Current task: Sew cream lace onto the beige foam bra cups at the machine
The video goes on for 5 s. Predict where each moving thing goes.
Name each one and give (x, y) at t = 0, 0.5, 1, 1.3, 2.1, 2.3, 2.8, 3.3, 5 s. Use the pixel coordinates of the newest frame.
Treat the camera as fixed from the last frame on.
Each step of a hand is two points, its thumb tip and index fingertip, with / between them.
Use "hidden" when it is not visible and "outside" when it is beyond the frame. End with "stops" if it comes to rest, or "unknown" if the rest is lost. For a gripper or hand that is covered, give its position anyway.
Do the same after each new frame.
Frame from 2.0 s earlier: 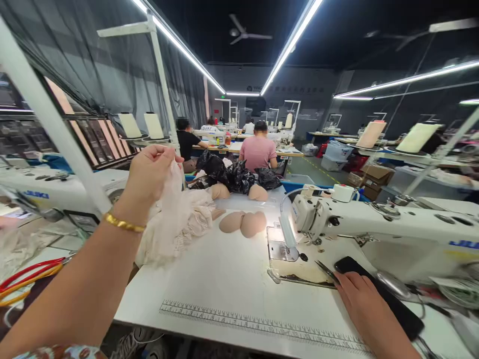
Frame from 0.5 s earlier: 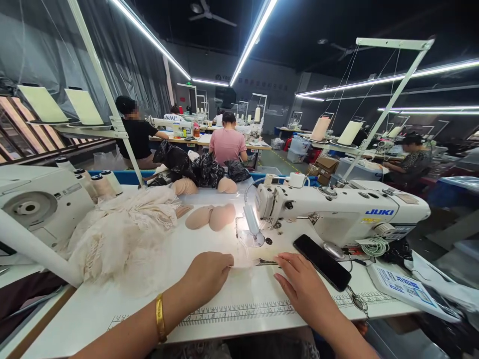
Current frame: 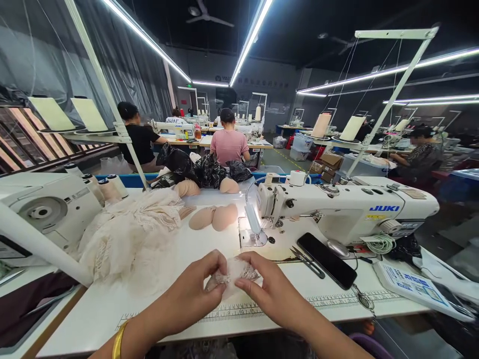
cream lace piece: (233, 276) (230, 284) (229, 280) (242, 267) (249, 253) (247, 253) (252, 291) (243, 251) (257, 250)
beige foam bra cup: (201, 217) (201, 217) (201, 217) (200, 219) (228, 240) (234, 246) (235, 250) (236, 255) (257, 247)
left hand: (233, 289)/(232, 279) (235, 256)/(224, 272) (235, 255)/(223, 271) (213, 231)/(210, 233) (233, 229)/(231, 234) (243, 241)/(241, 246) (270, 325)/(279, 256) (240, 265)/(238, 259) (261, 250)/(261, 259)
right hand: (249, 283)/(248, 265) (259, 263)/(256, 277) (256, 260)/(255, 272) (260, 248)/(261, 262) (268, 240)/(261, 250) (265, 239)/(259, 251) unknown

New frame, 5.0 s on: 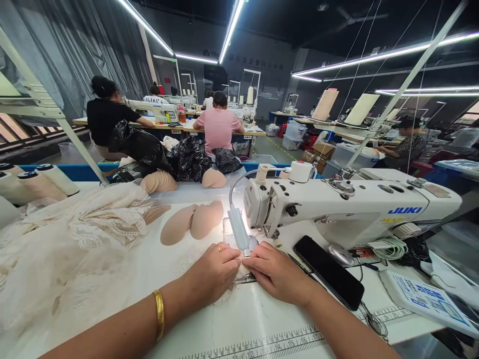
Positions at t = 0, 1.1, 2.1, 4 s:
cream lace piece: (241, 265) (241, 263) (212, 327) (248, 257)
beige foam bra cup: (239, 265) (239, 259) outside (262, 255)
left hand: (246, 265)/(246, 277) (251, 246)/(248, 255) (209, 303)/(222, 290) (257, 261)/(252, 270)
right hand: (266, 267)/(254, 268) (270, 257)/(260, 257) (246, 342)/(255, 284) (266, 257)/(265, 263)

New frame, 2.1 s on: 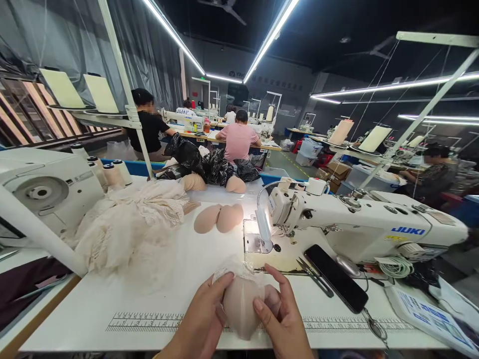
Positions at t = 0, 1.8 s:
cream lace piece: (244, 289) (269, 249)
beige foam bra cup: (242, 302) (270, 250)
left hand: (245, 269)/(251, 267) (278, 250)/(274, 257)
right hand: (272, 300)/(274, 269) (282, 254)/(280, 259)

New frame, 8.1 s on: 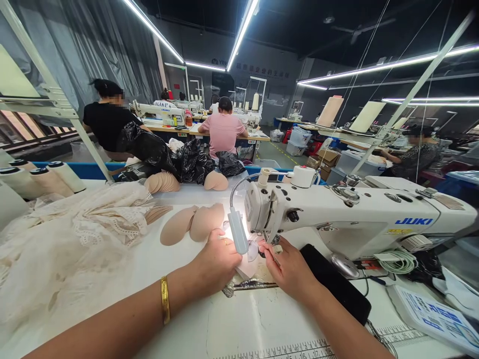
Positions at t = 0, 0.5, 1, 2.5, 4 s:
cream lace piece: (245, 263) (247, 266) (243, 270) (183, 315) (192, 340)
beige foam bra cup: (245, 265) (246, 264) (242, 264) (182, 322) (193, 350)
right hand: (282, 253)/(271, 251) (276, 270)/(270, 280) (272, 266)/(260, 267) (233, 311)/(229, 289) (234, 298)/(232, 305)

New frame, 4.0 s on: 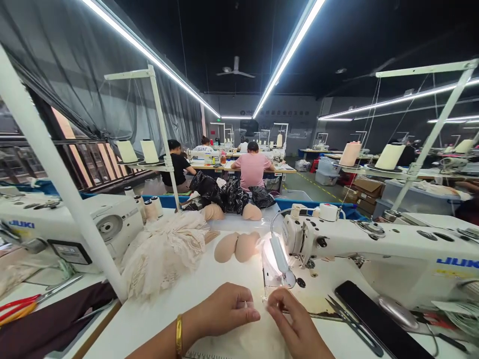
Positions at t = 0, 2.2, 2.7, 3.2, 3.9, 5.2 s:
cream lace piece: (254, 329) hidden hidden (278, 270) (283, 285) (260, 278)
beige foam bra cup: (256, 337) hidden hidden hidden hidden (270, 282)

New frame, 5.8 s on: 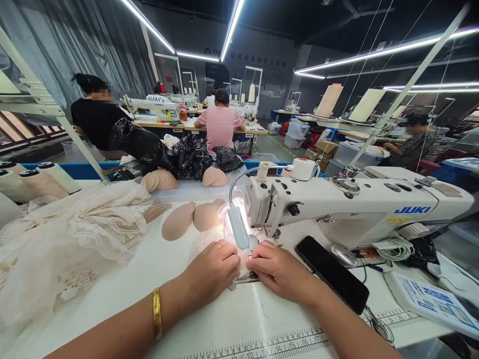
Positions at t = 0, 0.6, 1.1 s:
left hand: (246, 265)/(244, 274) (249, 266)/(253, 271) (251, 256)/(254, 259)
right hand: (271, 266)/(262, 276) (270, 267)/(264, 277) (269, 262)/(261, 264)

